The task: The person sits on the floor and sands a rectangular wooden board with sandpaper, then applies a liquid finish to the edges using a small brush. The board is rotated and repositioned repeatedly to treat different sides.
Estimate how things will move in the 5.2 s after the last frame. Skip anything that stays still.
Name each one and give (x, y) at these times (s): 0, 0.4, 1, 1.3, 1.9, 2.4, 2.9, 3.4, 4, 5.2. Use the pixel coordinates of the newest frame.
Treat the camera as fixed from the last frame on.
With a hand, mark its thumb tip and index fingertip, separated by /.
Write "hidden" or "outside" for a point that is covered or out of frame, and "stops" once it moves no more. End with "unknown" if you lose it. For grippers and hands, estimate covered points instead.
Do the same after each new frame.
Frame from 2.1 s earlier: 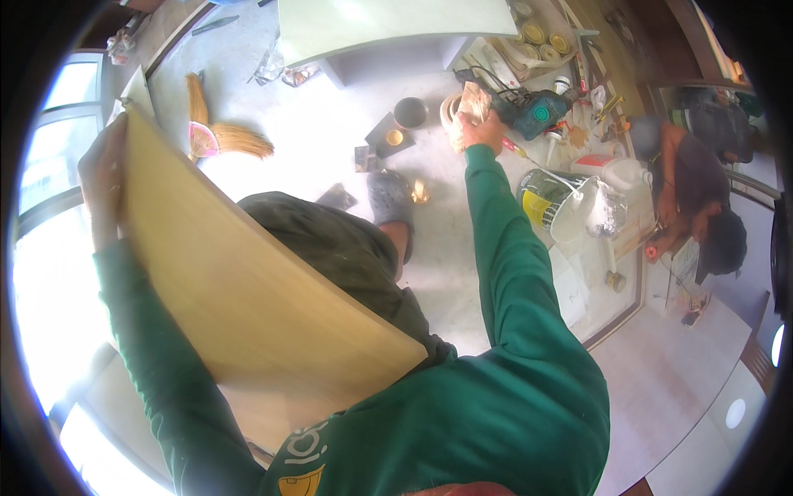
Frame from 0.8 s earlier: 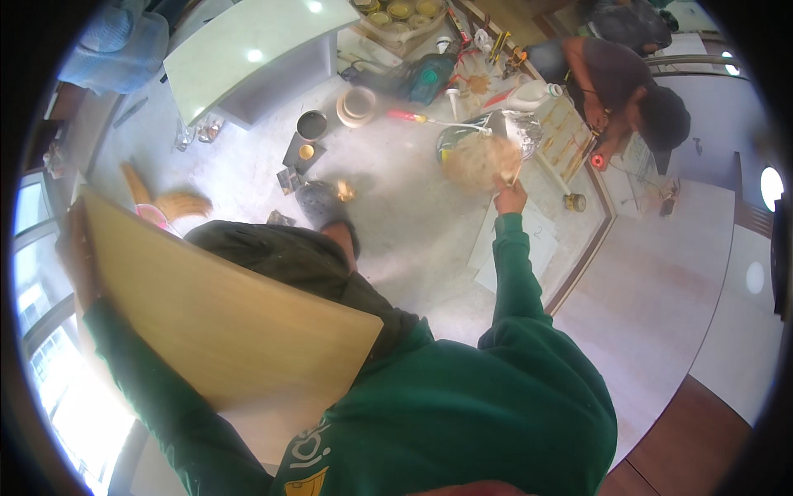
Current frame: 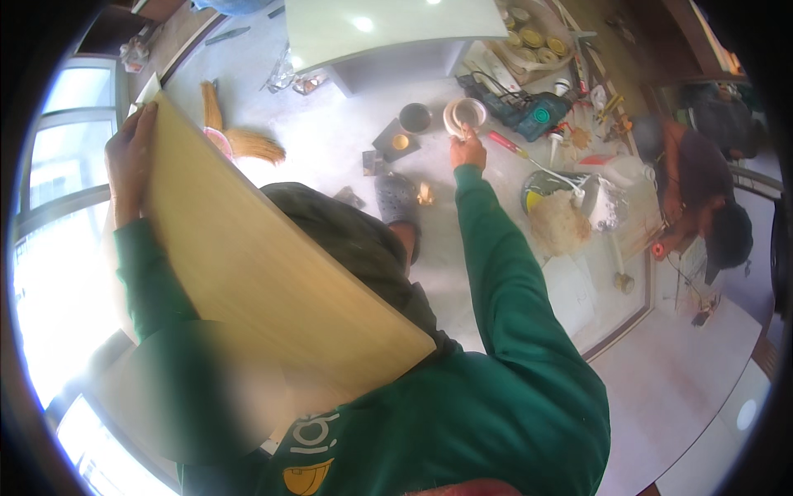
rectangular wooden board: (254, 273) (255, 263) (225, 263) stops
masking tape roll: (468, 115) (480, 111) (295, 203) (258, 260) (220, 327) (402, 330) (434, 444) (417, 433) (424, 421) (425, 417)
small thin brush: hidden hidden (493, 338) (467, 376) hidden hidden hidden hidden hidden hidden
left hand: (150, 109)/(149, 106) (168, 113)/(151, 91) (280, 318)/(257, 283) (204, 337)/(130, 229) (216, 341)/(188, 322) (79, 208)/(75, 199) (150, 60)/(151, 50) (156, 47)/(157, 42) (160, 44)/(158, 38) (161, 44)/(159, 35)
right hand: (457, 136)/(461, 131) (476, 127)/(481, 120) (348, 278)/(346, 248) (330, 323)/(329, 300) (312, 336)/(287, 341) (410, 343)/(424, 336) (457, 438)/(445, 391) (440, 424)/(423, 383) (448, 413)/(433, 373) (449, 410)/(435, 371)

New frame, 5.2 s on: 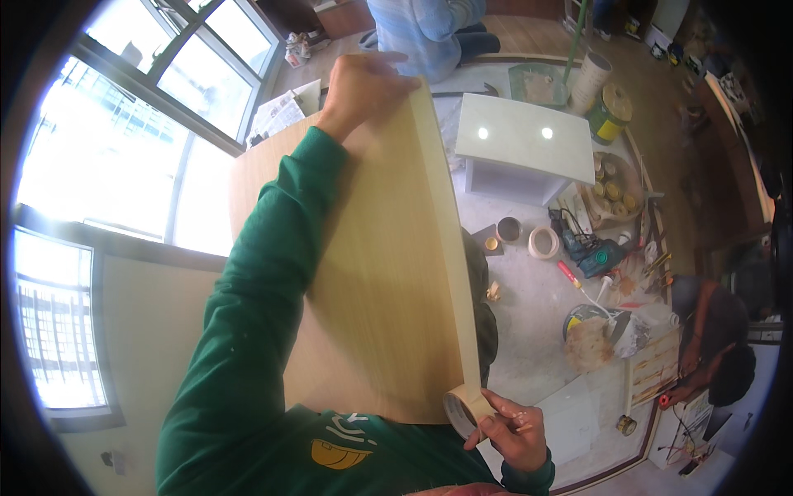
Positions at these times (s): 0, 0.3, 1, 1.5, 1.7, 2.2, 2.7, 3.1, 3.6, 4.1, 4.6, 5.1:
rectangular wooden board: (357, 254) (357, 254) (357, 254) (358, 250) (358, 252) (361, 252) (362, 254) (357, 253) (361, 258) (370, 292) (388, 306) (406, 326)
masking tape roll: (468, 413) (468, 411) (465, 411) (461, 410) (461, 411) (464, 410) (467, 409) (474, 412) (464, 415) (467, 435) (456, 446) (459, 449)
small thin brush: hidden hidden hidden (492, 460) (493, 461) hidden hidden hidden (510, 438) (491, 444) (476, 448) hidden
left hand: (409, 80)/(404, 70) (400, 83)/(405, 76) (397, 73)/(398, 65) (415, 215)/(431, 174) (420, 224)/(435, 187) (428, 232)/(439, 192) (428, 235)/(440, 194) (419, 225)/(436, 174) (421, 206)/(434, 153) (425, 237)/(436, 190) (421, 249)/(445, 207) (423, 385)/(445, 366)
right hand: (483, 422)/(478, 393) (482, 420)/(476, 392) (477, 421)/(472, 391) (471, 423)/(467, 392) (471, 425)/(467, 392) (474, 423)/(472, 391) (478, 424)/(474, 391) (485, 425)/(488, 383) (473, 423)/(477, 383) (469, 441)/(484, 408) (466, 434)/(463, 429) (471, 427)/(466, 427)

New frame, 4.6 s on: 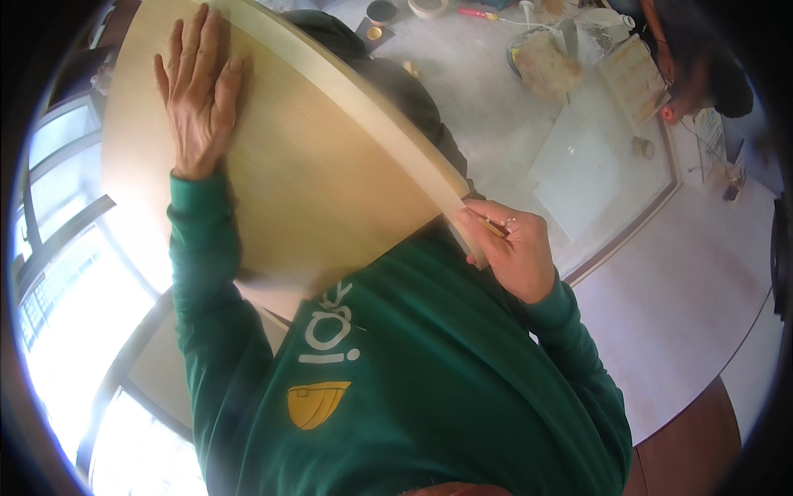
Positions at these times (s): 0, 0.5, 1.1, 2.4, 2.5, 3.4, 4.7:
rectangular wooden board: (266, 143) (285, 141) (285, 141) (287, 159) (280, 158) (245, 140) hidden
small thin brush: (493, 227) hidden hidden (505, 214) (502, 215) (524, 284) hidden
left hand: (236, 60)/(225, 10) (366, 189)/(366, 147) (391, 206)/(390, 169) (441, 241)/(423, 171) (442, 241)/(423, 170) (415, 194)/(370, 116) unknown

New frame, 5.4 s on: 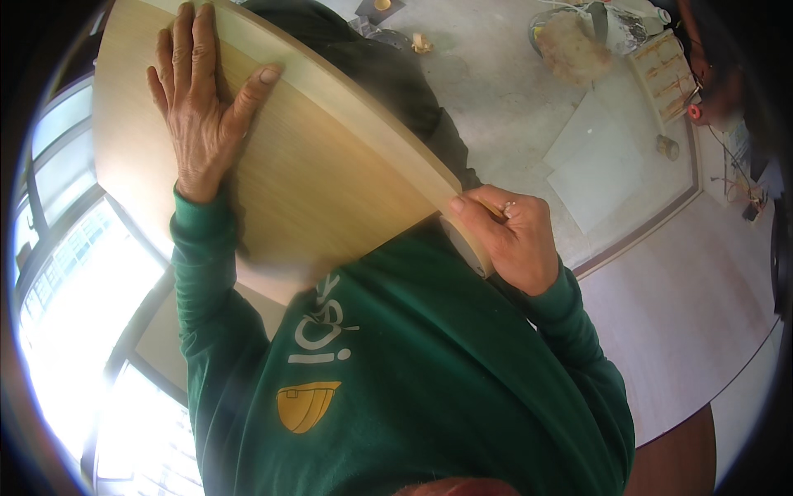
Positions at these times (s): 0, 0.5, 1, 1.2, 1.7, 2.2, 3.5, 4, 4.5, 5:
rectangular wooden board: hidden (252, 140) (244, 140) (243, 141) (229, 162) (202, 142) (179, 136) (181, 131) stops
masking tape roll: (467, 244) (466, 241) (465, 240) (466, 237) (451, 187) stops
small thin brush: hidden hidden hidden hidden (526, 173) (388, 31) hidden hidden hidden (386, 9)
small cup of yellow finish: (382, 4) (382, 4) (382, 4) (382, 4) (382, 4) (382, 4) (382, 4) (382, 4) outside outside
right hand: (460, 203)/(462, 210) (456, 198)/(460, 206) (460, 202)/(460, 207) (462, 205)/(460, 207) (476, 162)/(483, 140) (394, 30)/(399, 32) (359, 35)/(366, 18) outside (415, 12)/outside (382, 25)/outside

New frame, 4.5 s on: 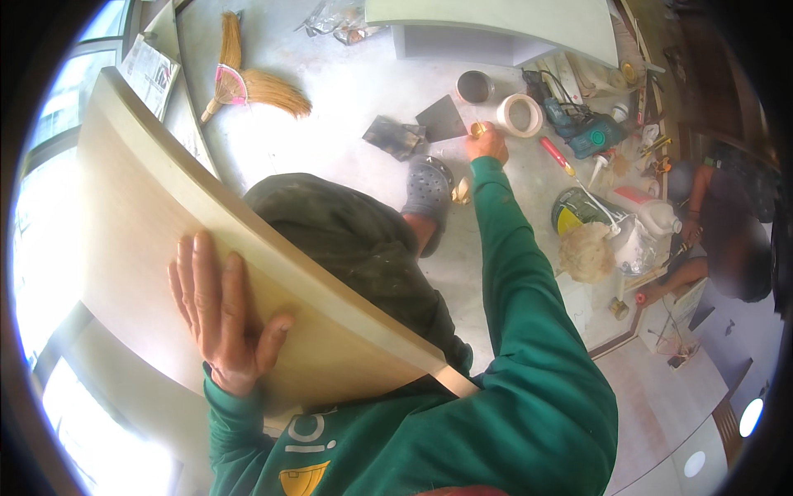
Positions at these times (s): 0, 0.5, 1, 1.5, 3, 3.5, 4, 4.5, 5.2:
rectangular wooden board: (223, 279) (222, 279) (231, 284) (224, 277) (254, 222) (266, 272) (258, 264) (257, 229) (257, 229)
small thin brush: hidden (443, 116) (446, 109) (446, 109) hidden (454, 102) (607, 211) (531, 426) (480, 421)
flat dark scraper plate: (441, 120) (434, 117) (436, 115) (441, 113) (442, 111) (481, 134) (561, 192) (427, 401) (400, 374)
left hand: (288, 311)/(231, 252) (286, 308)/(229, 255) (294, 309)/(236, 256) (299, 310)/(245, 255) (106, 284)/(82, 282) (141, 297)/(99, 282) (382, 367)/(341, 309) (402, 399)/(410, 370) (380, 367)/(371, 354)
right hand: (467, 134)/(481, 122) (429, 131)/(462, 103) (433, 129)/(461, 111) (433, 128)/(465, 109) (437, 134)/(467, 117) (441, 120)/(455, 98) (580, 209)/(586, 196) (479, 408)/(498, 388) (449, 415)/(470, 411)

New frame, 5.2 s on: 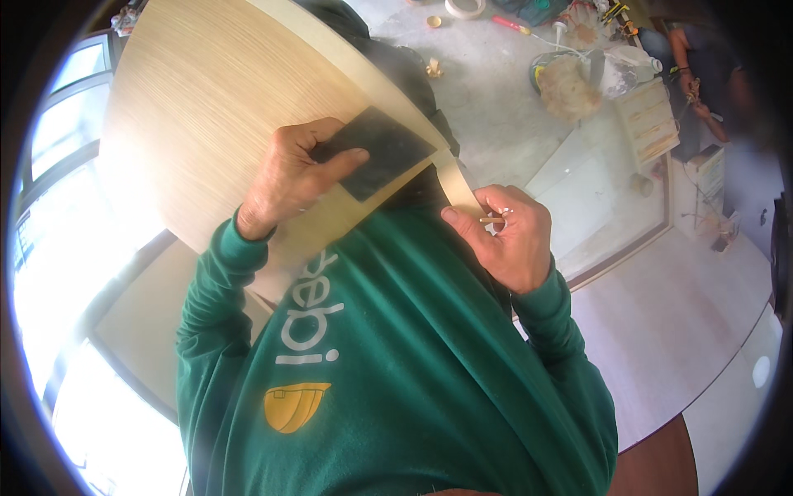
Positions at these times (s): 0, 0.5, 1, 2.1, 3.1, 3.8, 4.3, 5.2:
rectangular wooden board: (254, 124) (254, 124) (254, 124) (254, 124) (256, 122) (242, 145) (245, 141) (258, 121)
masking tape roll: (462, 198) (458, 190) (455, 192) (474, 220) (475, 164) (475, 164) (475, 164) hidden
small thin brush: (492, 219) (482, 212) (477, 214) (524, 246) (529, 87) (457, 20) (460, 23) outside
flat dark scraper plate: (374, 153) (387, 150) (387, 155) (374, 161) (258, 172) stops
left hand: (356, 156)/(348, 152) (368, 153)/(358, 153) (368, 160)/(359, 160) (340, 166)/(332, 163) (337, 58)/outside (179, 97)/(146, 80) (169, 91)/(144, 67) (159, 53)/(136, 40)
right hand: (450, 211)/(476, 210) (450, 205)/(475, 201) (445, 203)/(473, 203) (482, 230)/(495, 232) (553, 75)/(526, 74) (454, 17)/(452, 20) (455, 22)/(455, 24) outside

